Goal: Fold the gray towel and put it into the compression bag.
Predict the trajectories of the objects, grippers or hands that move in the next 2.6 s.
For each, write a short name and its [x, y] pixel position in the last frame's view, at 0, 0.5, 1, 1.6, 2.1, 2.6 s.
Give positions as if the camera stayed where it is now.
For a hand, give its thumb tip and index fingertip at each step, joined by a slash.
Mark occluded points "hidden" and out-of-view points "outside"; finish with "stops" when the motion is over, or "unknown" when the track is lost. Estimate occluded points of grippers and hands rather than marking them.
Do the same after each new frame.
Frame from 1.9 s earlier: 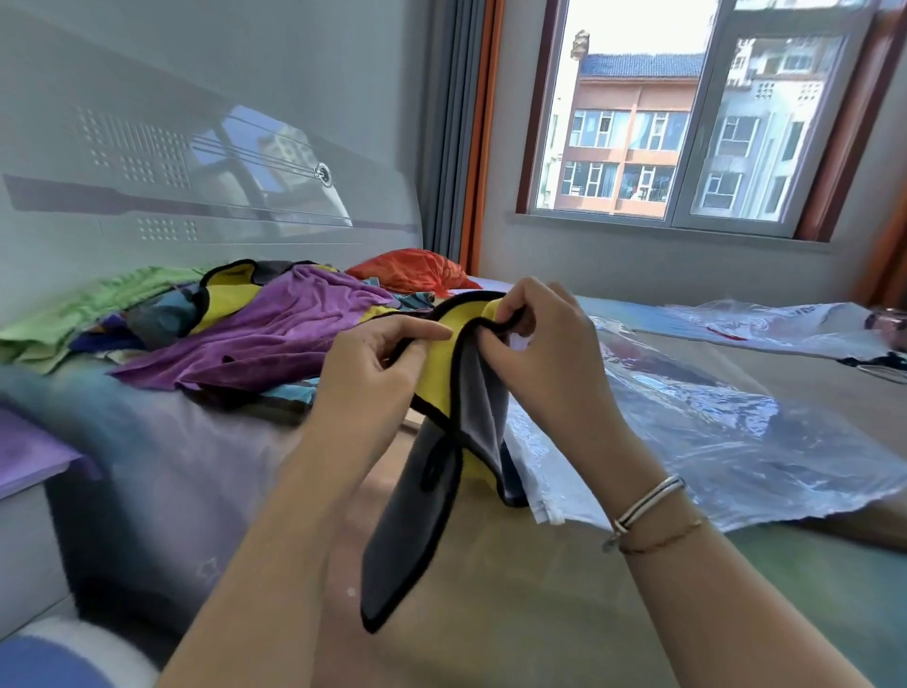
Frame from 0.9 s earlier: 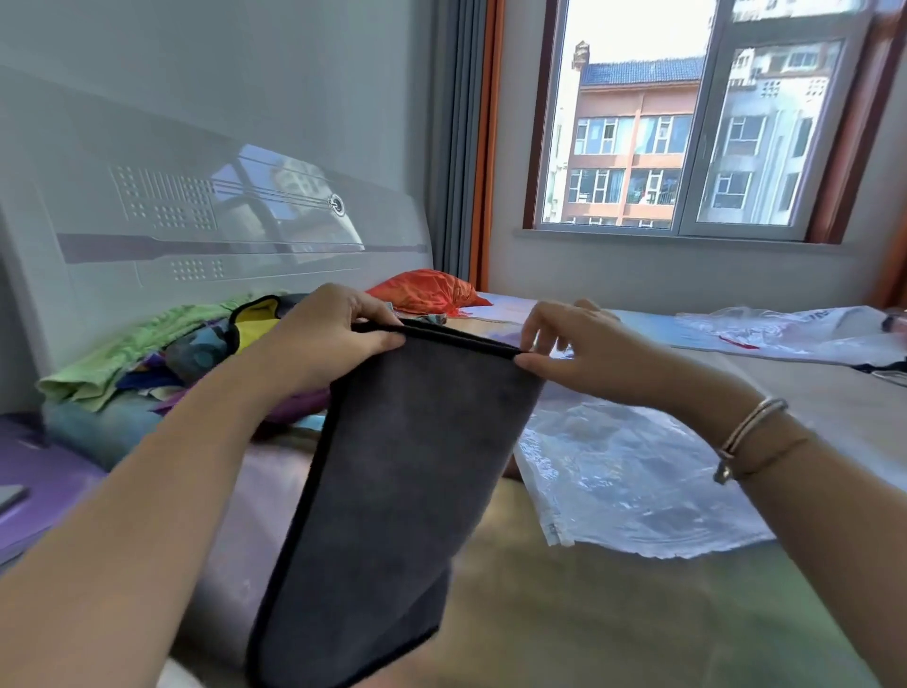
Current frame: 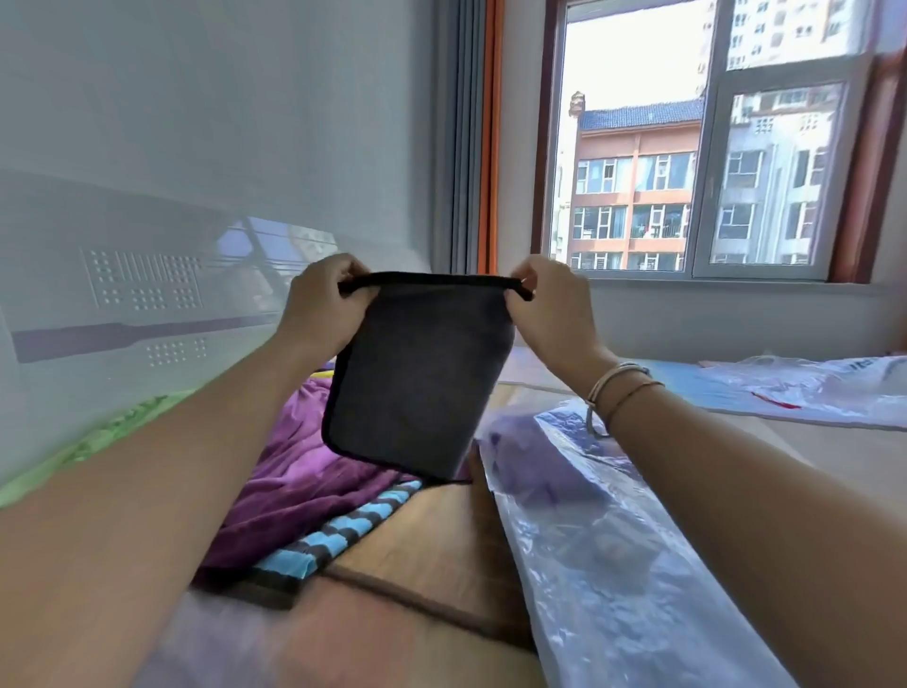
gray towel with yellow backing and black trim: [421, 372] [419, 560] [409, 581] [414, 600] [598, 581] outside
left hand: [371, 291]/[372, 291] [347, 556]/[346, 557] [349, 528]/[342, 533] [376, 541]/[345, 519] [441, 488]/[435, 517] outside
right hand: [517, 288]/[509, 286] [504, 568]/[499, 550] [478, 525]/[481, 512] [433, 556]/[438, 543] [626, 533]/[621, 527] outside

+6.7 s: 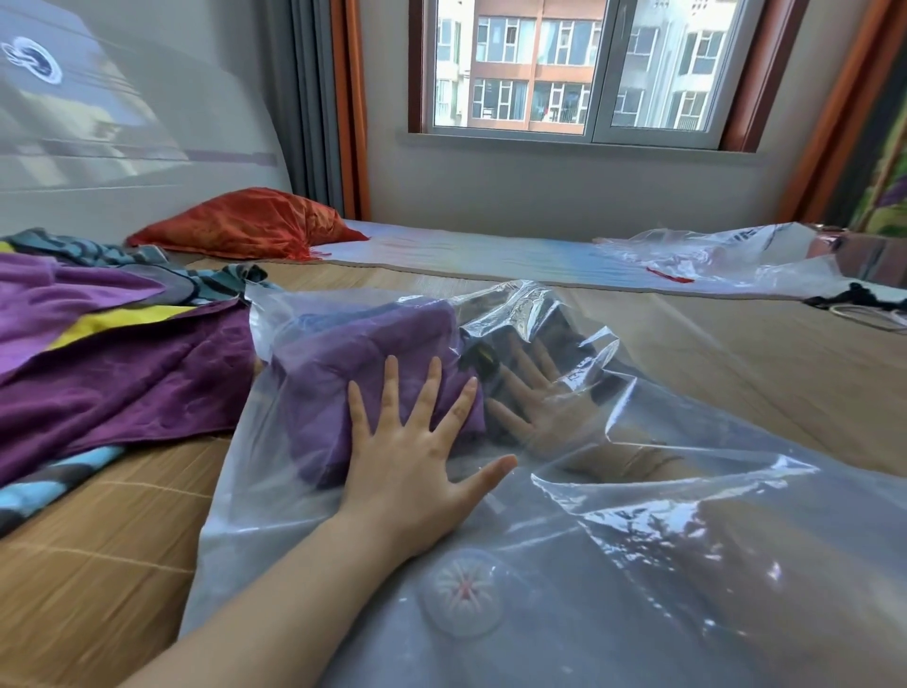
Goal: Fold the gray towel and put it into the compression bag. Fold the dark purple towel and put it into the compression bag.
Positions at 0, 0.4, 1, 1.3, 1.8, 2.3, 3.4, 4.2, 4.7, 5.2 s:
dark purple towel: [128, 386] [128, 386] [128, 386] [128, 386] [128, 386] [124, 389] [428, 584] [405, 558] [434, 546] [388, 567]
left hand: [509, 459]/[476, 369] [494, 453]/[472, 372] outside/[377, 598] outside outside outside outside outside unknown

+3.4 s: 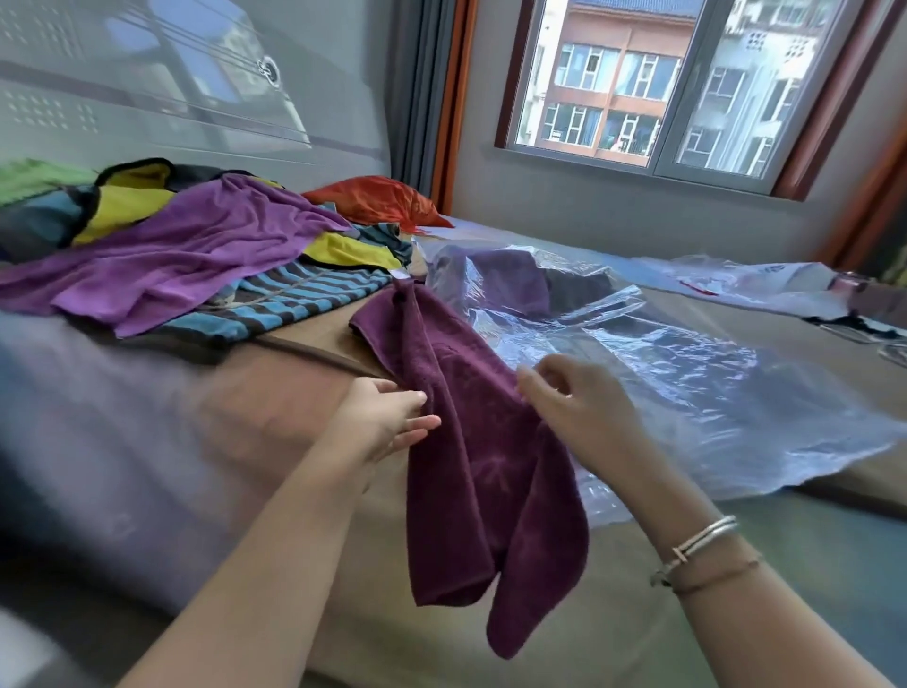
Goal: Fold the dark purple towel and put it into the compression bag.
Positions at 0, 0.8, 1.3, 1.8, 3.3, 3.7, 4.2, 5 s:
dark purple towel: [482, 454] [465, 442] [488, 435] [459, 433] [463, 432] [438, 414] [442, 415] [432, 389]
left hand: [424, 395]/[412, 388] [438, 401]/[431, 385] [385, 401]/[407, 393] [396, 359]/[435, 325] [540, 417]/[543, 404] [600, 423]/[605, 418] [535, 401]/[541, 403] [548, 402]/[552, 404]
right hand: [517, 368]/[529, 401] [500, 361]/[510, 362] [571, 373]/[573, 371] [635, 355]/[611, 324] [627, 392]/[633, 394] [644, 500]/[643, 489] [587, 506]/[544, 471] [553, 401]/[563, 401]

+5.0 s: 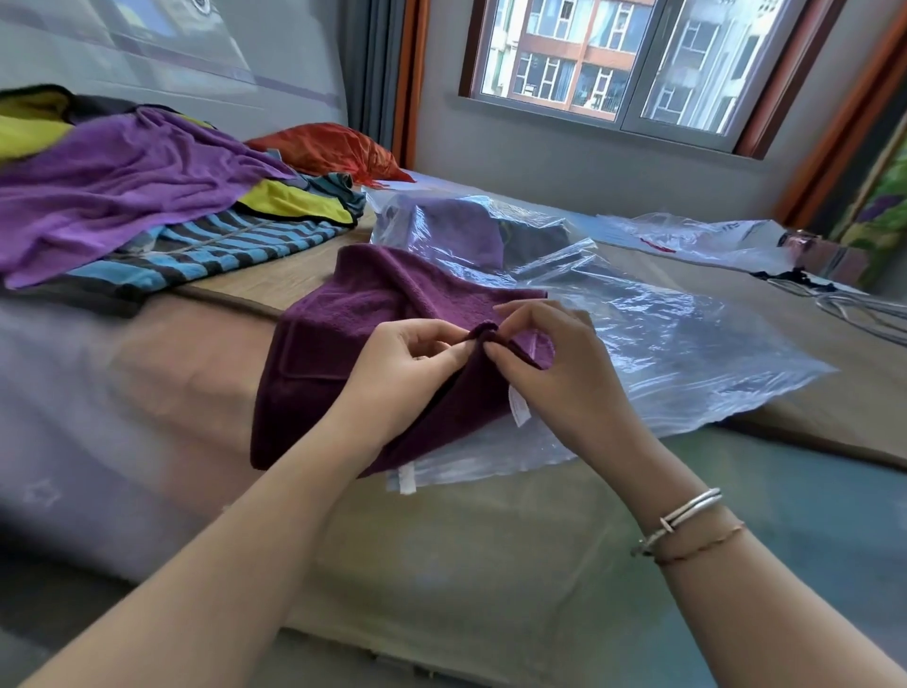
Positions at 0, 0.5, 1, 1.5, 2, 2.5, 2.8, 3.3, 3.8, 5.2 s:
dark purple towel: [390, 348] [401, 336] [424, 330] [429, 332] [413, 327] [446, 298] [455, 203] [473, 261] [437, 285] [433, 320]
left hand: [480, 345]/[484, 348] [421, 369]/[452, 364] [413, 366]/[419, 362] [392, 334]/[383, 295] [411, 430]/[385, 403] [362, 362]/[354, 358] [290, 119]/[274, 115] [311, 16]/outside [325, 230]/[324, 214] [350, 311]/[302, 327]
right hand: [486, 345]/[494, 344] [524, 307]/[523, 304] [566, 294]/[561, 292] [575, 296]/[574, 297] [544, 284]/[553, 275] [608, 241]/[618, 241] [690, 120]/[696, 113] [678, 30]/[675, 31] [601, 198]/[596, 213] [532, 319]/[546, 325]

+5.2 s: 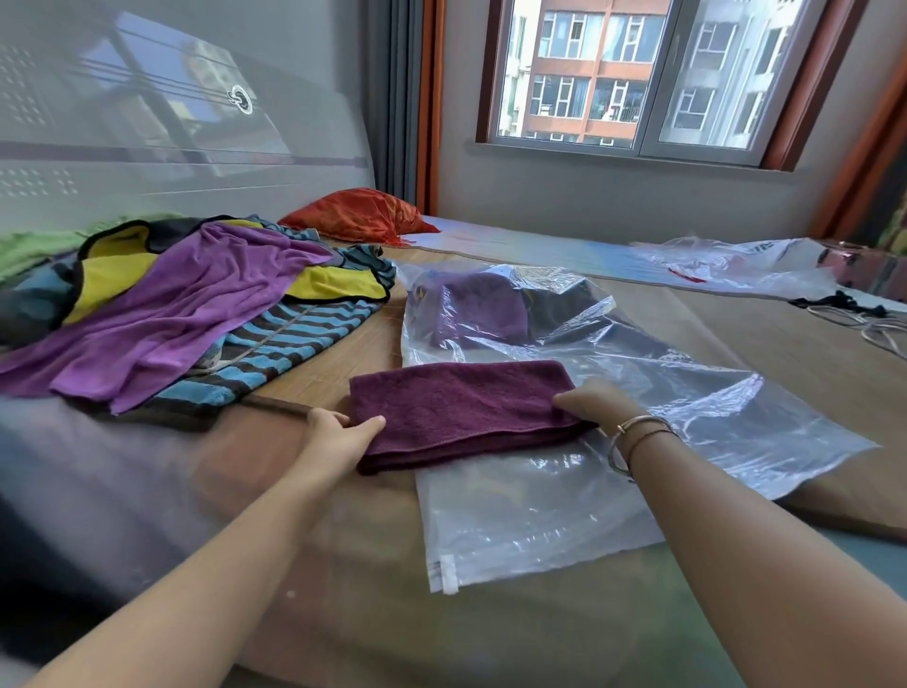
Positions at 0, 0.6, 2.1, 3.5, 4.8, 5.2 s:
dark purple towel: [465, 411] [410, 395] [825, 594] [581, 434] [447, 341] [452, 324]
clear plastic compression bag: [595, 418] [595, 418] [595, 418] [565, 384] [524, 378] [524, 369]
left hand: [390, 413]/[349, 427] [387, 350]/[387, 345] [621, 562]/[614, 461] [437, 372]/[431, 403] [415, 324]/[412, 349] [420, 342]/[415, 355]
right hand: [557, 401]/[571, 408] [391, 375]/[387, 354] [797, 527]/[800, 509] [576, 401]/[587, 372] [464, 309]/[465, 297] [438, 297]/[470, 275]

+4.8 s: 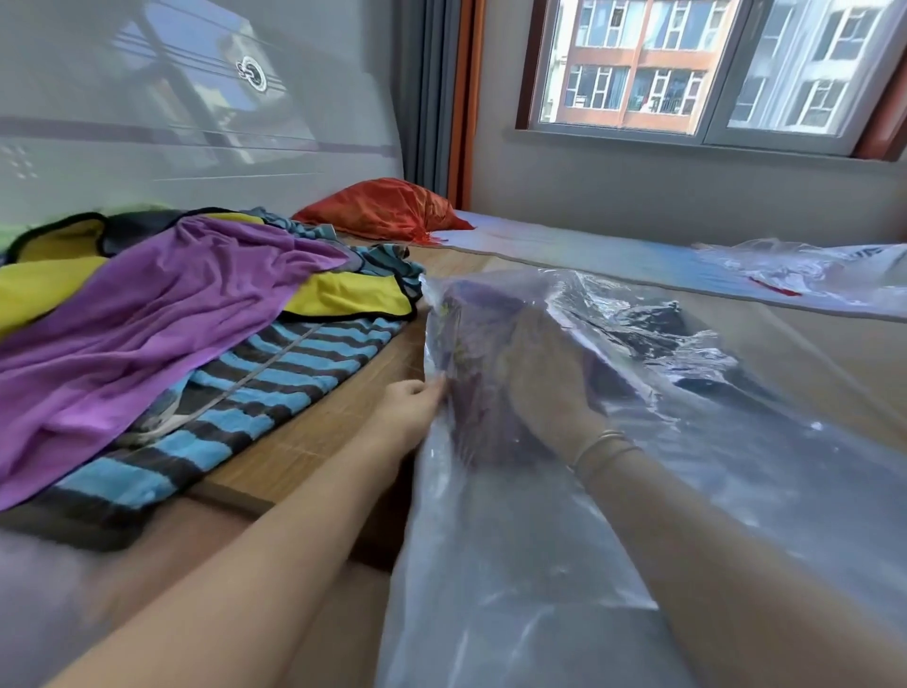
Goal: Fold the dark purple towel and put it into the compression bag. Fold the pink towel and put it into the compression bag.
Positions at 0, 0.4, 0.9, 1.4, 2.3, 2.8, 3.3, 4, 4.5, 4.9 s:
dark purple towel: [496, 390] [502, 364] [499, 354] [497, 345] stops
pink towel: [142, 326] [142, 326] [142, 326] [142, 326] [142, 326] [142, 326] [152, 331] [132, 343] [322, 429] [328, 471]
clear plastic compression bag: [624, 468] [625, 455] [620, 454] [655, 448] [665, 384] stops
left hand: [452, 368]/[447, 405] [458, 394]/[450, 413] [451, 391]/[450, 413] [465, 363]/[467, 392] [273, 592]/[282, 599] [28, 517]/[29, 484] [68, 507]/[69, 471] [96, 455]/[144, 451] [268, 605]/[269, 518] outside/[97, 683]
right hand: [520, 345]/[520, 325] [483, 325]/[527, 293] unknown

